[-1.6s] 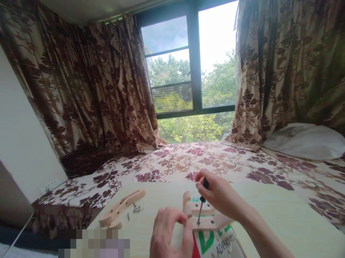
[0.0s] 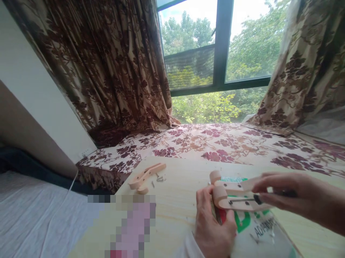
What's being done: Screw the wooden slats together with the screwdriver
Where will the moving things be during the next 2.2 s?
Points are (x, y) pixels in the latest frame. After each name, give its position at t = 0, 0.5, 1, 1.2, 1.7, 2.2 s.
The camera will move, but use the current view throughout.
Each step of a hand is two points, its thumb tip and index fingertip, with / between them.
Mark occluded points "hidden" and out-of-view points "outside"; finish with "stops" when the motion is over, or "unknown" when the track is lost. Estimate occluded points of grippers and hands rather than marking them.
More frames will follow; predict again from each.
black-handled screwdriver: (256, 199) (234, 196) (231, 195) (231, 194) (231, 196) (230, 197)
wooden slat assembly: (236, 194) (233, 190) (232, 187) stops
left hand: (227, 212)/(218, 190) (225, 202)/(213, 184) (224, 199)/(210, 183) (223, 199)/(209, 183) (223, 199)/(211, 184) (226, 199)/(215, 188)
right hand: (252, 196)/(250, 197) (254, 211)/(239, 204) (250, 213)/(232, 198) (248, 212)/(231, 196) (247, 213)/(227, 191) (247, 216)/(228, 192)

